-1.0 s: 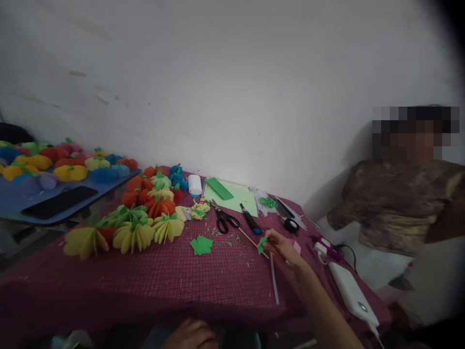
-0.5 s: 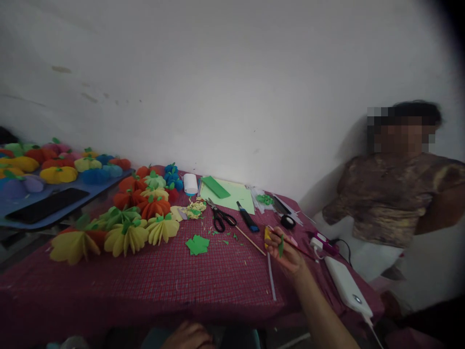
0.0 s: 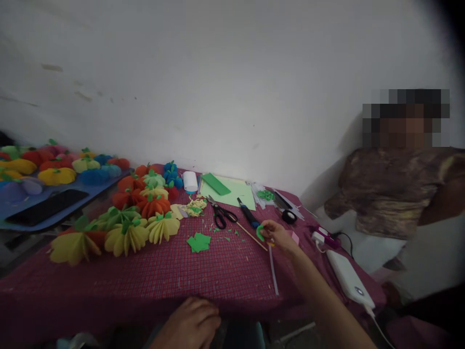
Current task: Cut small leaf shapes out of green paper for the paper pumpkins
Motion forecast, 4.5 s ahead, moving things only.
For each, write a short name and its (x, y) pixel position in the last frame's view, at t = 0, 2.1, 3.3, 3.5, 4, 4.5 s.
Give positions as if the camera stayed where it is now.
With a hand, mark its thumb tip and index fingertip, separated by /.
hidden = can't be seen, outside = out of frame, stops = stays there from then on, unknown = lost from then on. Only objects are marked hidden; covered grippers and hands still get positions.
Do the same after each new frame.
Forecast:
small green paper strip: (259, 233) hidden hidden hidden (232, 220) (236, 224)
red pencil: hidden (281, 171) (221, 235) (223, 234) (231, 245) (231, 245)
left hand: (215, 326)/(224, 323) (193, 254)/(198, 243) (191, 243)/(196, 238) (192, 243)/(196, 241) (238, 215)/(230, 217) (239, 223)/(234, 224)
right hand: (258, 231)/(261, 228) (266, 178)/(262, 183) (218, 239)/(214, 242) (221, 238)/(216, 239) (236, 218)/(232, 219) (238, 224)/(235, 227)

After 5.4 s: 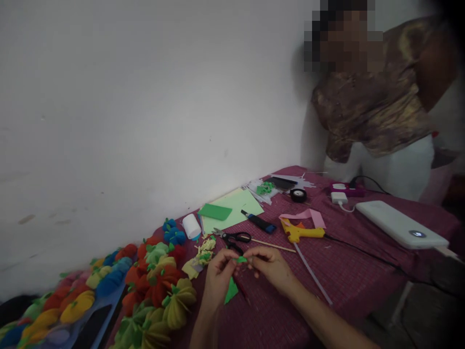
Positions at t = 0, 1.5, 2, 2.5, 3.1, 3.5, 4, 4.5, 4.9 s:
small green paper strip: (241, 260) (247, 262) (246, 256) (247, 260) (246, 272) (247, 274) (245, 264) (252, 255) (246, 262)
left hand: (237, 260)/(237, 260) (242, 259)/(240, 269) (242, 257)/(241, 263) (248, 261)/(246, 267) (247, 260)/(254, 275) (250, 263)/(254, 275) (249, 263)/(251, 272) (252, 274)/(250, 286) (251, 263)/(251, 273)
right hand: (249, 261)/(242, 258) (244, 268)/(243, 264) (243, 259)/(244, 269) (247, 254)/(248, 264) (247, 259)/(250, 269) (248, 260)/(251, 269) (248, 253)/(249, 260) (253, 245)/(256, 255) (247, 255)/(250, 264)

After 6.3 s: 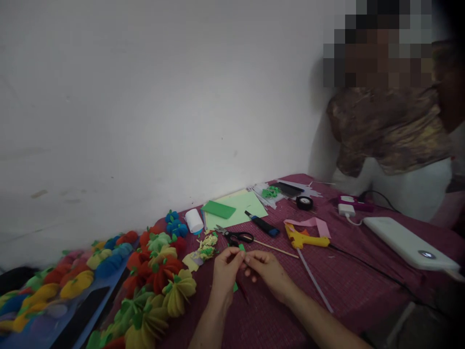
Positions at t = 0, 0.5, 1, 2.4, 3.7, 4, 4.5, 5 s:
small green paper strip: (242, 249) (220, 245) (215, 243) (228, 255) (228, 256) (228, 256) (232, 251) (230, 248)
black scissors: (236, 238) (232, 241) (230, 238) (256, 272) (258, 272) (258, 267) (253, 245) (244, 240)
left hand: (245, 251)/(244, 256) (220, 242)/(217, 240) (215, 241)/(212, 239) (227, 248)/(226, 254) (226, 249)/(226, 254) (226, 248)/(227, 253) (228, 244)/(229, 249) (227, 246)/(228, 249)
right hand: (243, 255)/(240, 267) (242, 247)/(238, 241) (233, 240)/(234, 233) (263, 288)/(261, 289) (264, 288)/(270, 296) (261, 280)/(264, 285) (238, 260)/(247, 238) (229, 250)/(239, 233)

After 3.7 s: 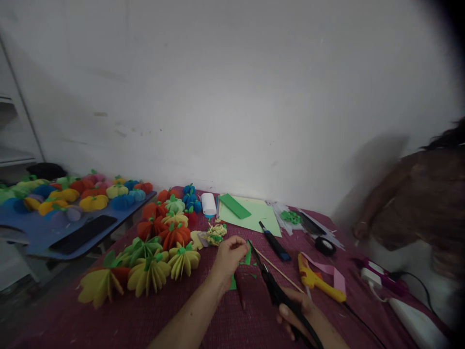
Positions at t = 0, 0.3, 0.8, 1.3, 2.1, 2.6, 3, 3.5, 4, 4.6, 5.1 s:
small green paper strip: (248, 254) (248, 254) (255, 251) (255, 248) (251, 246) (239, 233) stops
black scissors: (272, 285) (275, 281) (282, 258) (274, 248) (271, 247) (262, 281) (259, 278) stops
left hand: (249, 246)/(247, 251) (250, 246)/(247, 251) (255, 243)/(250, 248) (254, 244)/(251, 247) (260, 251)/(256, 255) (245, 236)/(241, 240) stops
right hand: (277, 304)/(274, 314) (277, 295)/(273, 301) (263, 263)/(274, 248) (257, 250)/(267, 239) (256, 253)/(264, 237) (256, 300)/(251, 274) (252, 299)/(250, 294) (252, 296)/(253, 299) (249, 292)/(246, 271) stops

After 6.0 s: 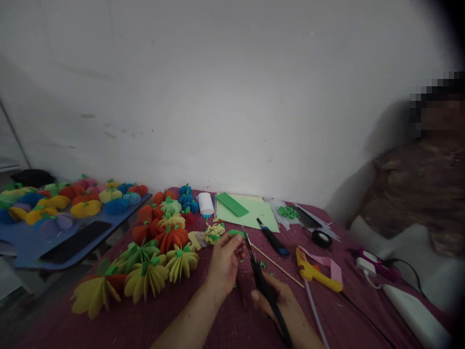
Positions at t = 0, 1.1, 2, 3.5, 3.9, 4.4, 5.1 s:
small green paper strip: (238, 234) (237, 233) (237, 233) (261, 248) (255, 246) (254, 249) (250, 244)
black scissors: (259, 274) (262, 280) (261, 279) (283, 248) (285, 252) (277, 251) (284, 291)
left hand: (243, 236)/(239, 240) (240, 235)/(236, 236) (239, 234)/(234, 236) (263, 250)/(261, 257) (259, 248)/(253, 253) (264, 254)/(259, 258) (257, 247)/(253, 254)
right hand: (251, 293)/(249, 288) (256, 299)/(248, 283) (253, 292)/(252, 291) (269, 254)/(270, 244) (265, 257)/(274, 245) (261, 256)/(268, 243) (289, 313)/(276, 301)

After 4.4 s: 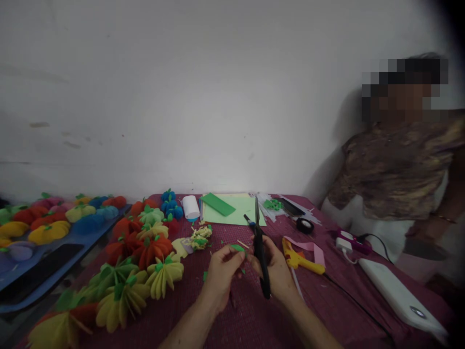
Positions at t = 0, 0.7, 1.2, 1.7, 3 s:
small green paper strip: (238, 249) (233, 244) (231, 243) stops
black scissors: (259, 247) (270, 286) (270, 286) (268, 284) (261, 262)
left hand: (247, 253)/(243, 257) (240, 247)/(237, 254) (239, 247)/(237, 256) (238, 246)/(236, 256) (234, 243)/(233, 250)
right hand: (244, 256)/(251, 240) (274, 308)/(264, 297) (271, 308)/(264, 302) (268, 306)/(272, 313) (260, 264)/(261, 255)

